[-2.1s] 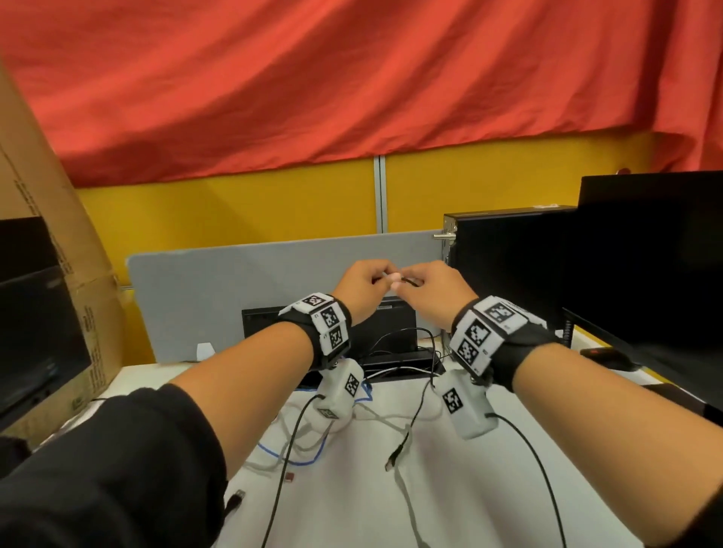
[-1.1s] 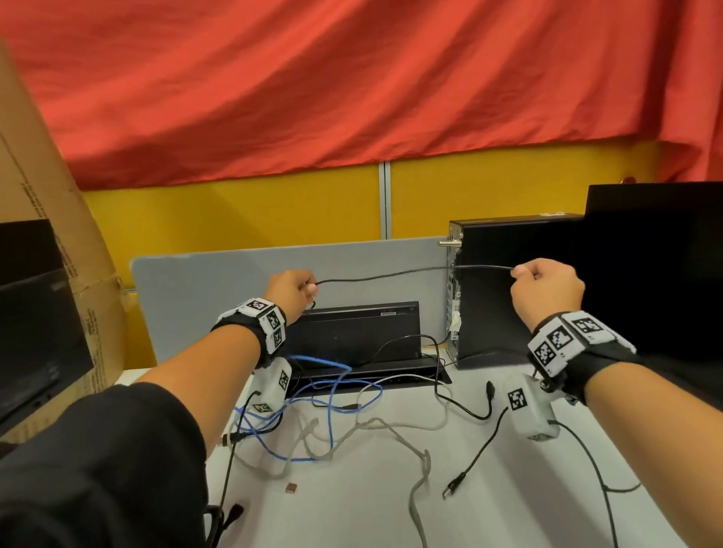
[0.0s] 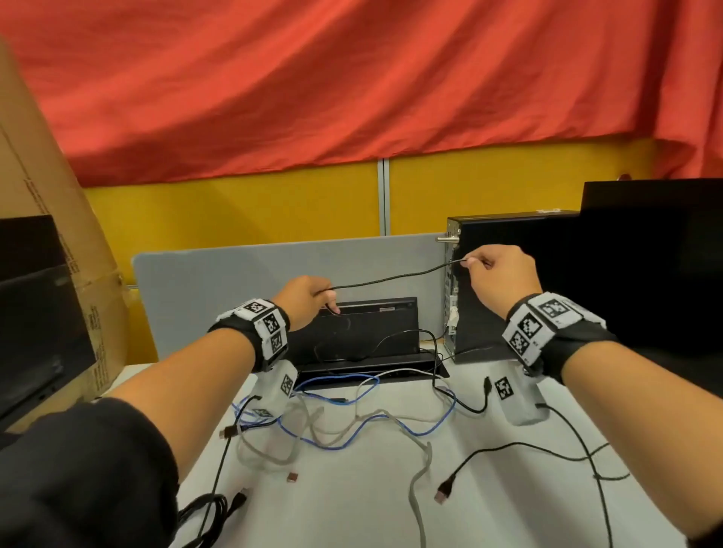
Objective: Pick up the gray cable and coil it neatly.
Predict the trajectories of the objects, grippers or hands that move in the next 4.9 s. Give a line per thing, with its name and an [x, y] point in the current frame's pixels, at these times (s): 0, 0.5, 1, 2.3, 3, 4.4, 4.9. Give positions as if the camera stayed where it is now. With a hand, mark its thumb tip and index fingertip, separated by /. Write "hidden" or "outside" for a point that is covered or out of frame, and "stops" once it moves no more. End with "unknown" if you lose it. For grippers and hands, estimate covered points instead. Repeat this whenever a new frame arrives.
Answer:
black USB cable: [398, 277] [402, 271] [394, 275] [396, 281] [422, 309] [410, 289] [378, 306]
left hand: [333, 289]/[332, 307] [327, 271]/[328, 283] [305, 269]/[305, 286] [290, 282]/[280, 302] [293, 284]/[268, 302] [346, 364]/[376, 339] [369, 326]/[408, 303]
right hand: [473, 256]/[462, 263] [487, 269]/[475, 274] [504, 301]/[503, 308] [502, 273]/[500, 285] [511, 311]/[508, 324] [449, 248]/[441, 272] [421, 325]/[424, 351]

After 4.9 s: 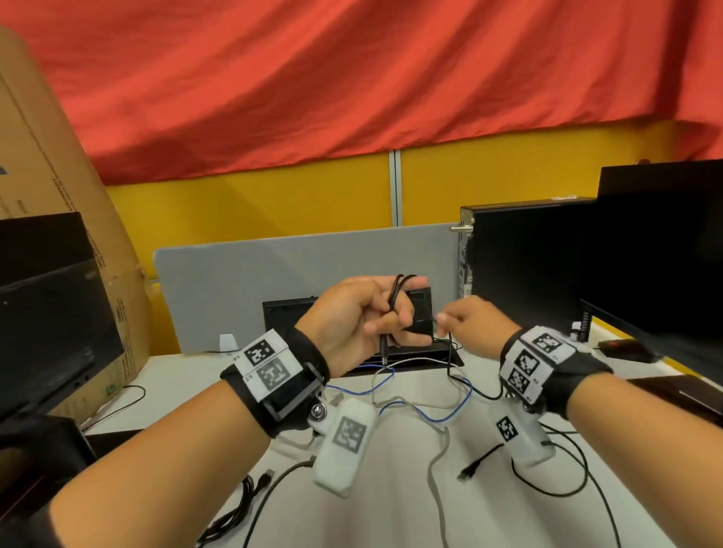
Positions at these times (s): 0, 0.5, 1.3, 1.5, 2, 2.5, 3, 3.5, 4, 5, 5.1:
black USB cable: [395, 294] [374, 309] [372, 307] [386, 315] [384, 308] [361, 311] [392, 324] [382, 300] [348, 324] [388, 310] [384, 306]
left hand: [388, 312]/[426, 290] [379, 285]/[370, 266] [377, 304]/[384, 274] [382, 322]/[418, 309] [396, 293]/[423, 305] [361, 282]/[363, 268] [394, 315]/[420, 313] [371, 295]/[401, 289] [348, 297]/[360, 295] [378, 291]/[406, 295] [371, 284]/[399, 287]
right hand: [437, 313]/[441, 338] [384, 349]/[397, 376] [395, 312]/[407, 338] [388, 297]/[401, 318] [409, 289]/[392, 307] [380, 356]/[395, 387] [396, 286]/[404, 297] [408, 306]/[412, 330] [389, 355]/[404, 369] [419, 300]/[402, 305] [411, 311]/[399, 317]

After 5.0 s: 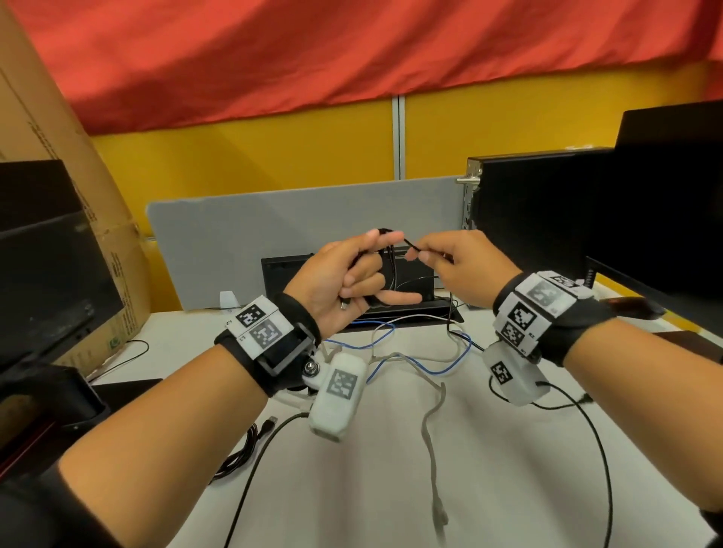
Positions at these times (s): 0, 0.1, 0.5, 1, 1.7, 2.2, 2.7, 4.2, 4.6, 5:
black USB cable: [389, 260] [384, 256] [356, 257] [389, 251] [395, 262] [384, 257] [383, 258] [350, 272] [401, 247] [383, 237]
left hand: [379, 239]/[409, 244] [372, 232]/[401, 236] [356, 219]/[363, 230] [395, 255]/[401, 270] [374, 229]/[380, 264] [362, 226]/[370, 266] [369, 223]/[366, 264] [328, 236]/[329, 264] [366, 209]/[375, 233] [345, 203]/[360, 228]
right hand: [421, 251]/[404, 256] [413, 262]/[400, 269] [395, 288]/[403, 302] [414, 250]/[417, 250] [398, 270]/[381, 219] [388, 254]/[373, 223] [391, 251]/[382, 251] [417, 225]/[414, 238] [396, 239]/[404, 261] [394, 241]/[369, 240]

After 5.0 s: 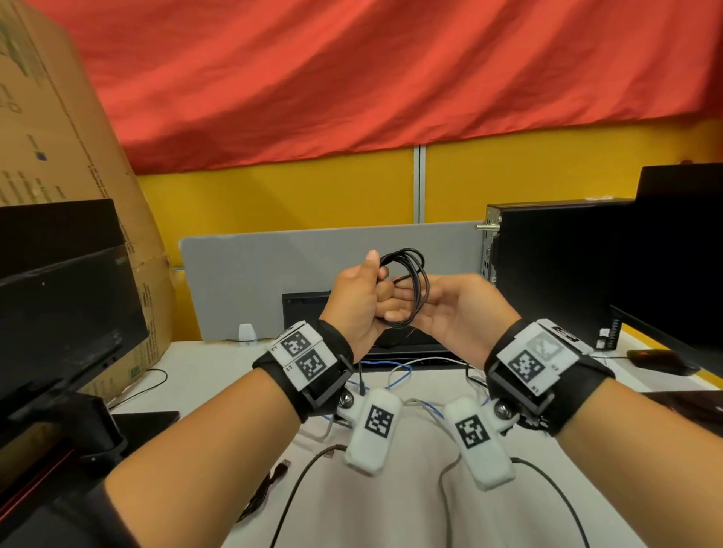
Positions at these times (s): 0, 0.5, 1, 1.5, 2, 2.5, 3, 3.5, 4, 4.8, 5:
black USB cable: [407, 285] [409, 292] [407, 297] [393, 304] [381, 304] [373, 300] [378, 305] [390, 324] [411, 330] stops
left hand: [371, 250]/[385, 275] [380, 260]/[394, 285] [380, 261]/[390, 290] [375, 265]/[383, 295] [357, 266]/[369, 288] [345, 265]/[362, 285] [352, 270]/[372, 286] [375, 290]/[393, 313] [388, 305]/[396, 313] [381, 302]/[393, 313] [378, 306]/[392, 318]
right hand: [418, 289]/[392, 287] [405, 289]/[395, 291] [392, 297]/[391, 305] [392, 315]/[404, 310] [404, 286]/[399, 310] [409, 310]/[409, 308] [414, 303]/[410, 315] [422, 296]/[417, 306] [432, 307]/[427, 306] [422, 315]/[410, 308] [409, 312]/[400, 309]

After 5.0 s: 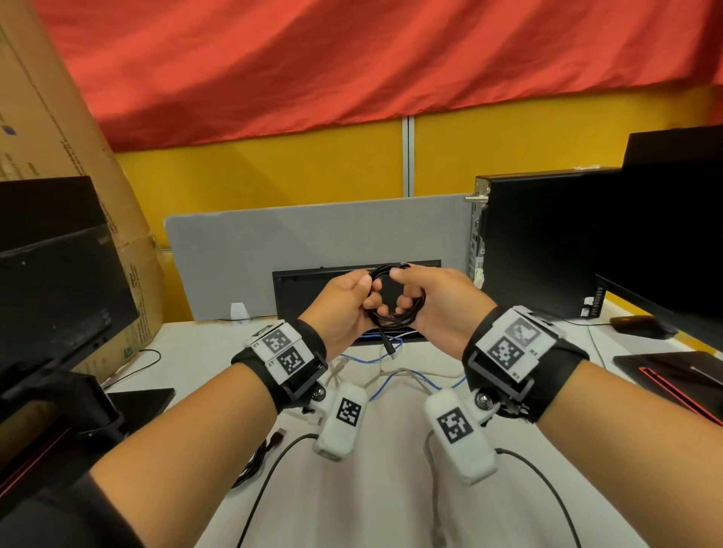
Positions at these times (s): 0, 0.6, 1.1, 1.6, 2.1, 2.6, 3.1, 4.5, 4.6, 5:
black USB cable: [395, 296] [377, 290] [377, 285] [387, 273] [400, 283] [388, 284] [381, 272] [385, 280] [383, 283] [373, 294]
left hand: [366, 277]/[380, 288] [345, 274]/[361, 282] [342, 274]/[359, 282] [361, 278]/[376, 282] [368, 286]/[386, 291] [355, 282]/[372, 285] [349, 277]/[364, 278] [371, 300]/[381, 306] [366, 302]/[377, 306] [355, 303]/[368, 309]
right hand: [397, 281]/[387, 278] [416, 292]/[406, 294] [427, 294]/[426, 298] [411, 275]/[403, 277] [402, 283]/[397, 277] [398, 311]/[395, 287] [408, 307]/[417, 305] [397, 292]/[404, 281] [395, 294]/[403, 282] [390, 303]/[372, 283]

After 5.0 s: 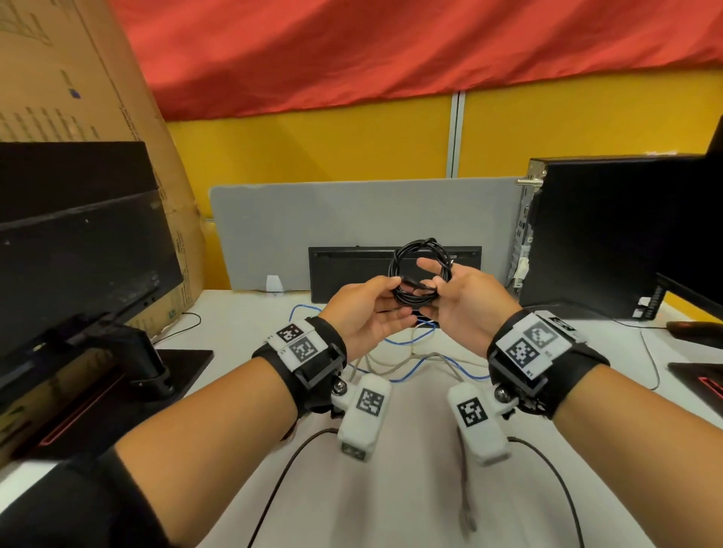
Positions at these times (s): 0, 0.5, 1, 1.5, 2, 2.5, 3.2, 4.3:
black USB cable: [420, 272] [363, 284] [294, 378] [274, 431] hidden hidden [298, 413] [298, 413]
gray network cable: [461, 441] [461, 441] [461, 441] [461, 441] [493, 405] [509, 364] [509, 203] [476, 230]
left hand: [398, 281]/[409, 288] [352, 290]/[360, 296] [289, 362]/[287, 365] [298, 399]/[283, 396] [418, 379]/[418, 377] [483, 344]/[486, 314] [456, 203]/[449, 215] [340, 209]/[339, 225]
right hand: [433, 284]/[416, 263] [369, 308]/[363, 297] [337, 379]/[350, 386] [420, 387]/[431, 387] [466, 389]/[492, 370] [490, 353]/[489, 332] [540, 208]/[542, 223] [626, 262]/[617, 263]

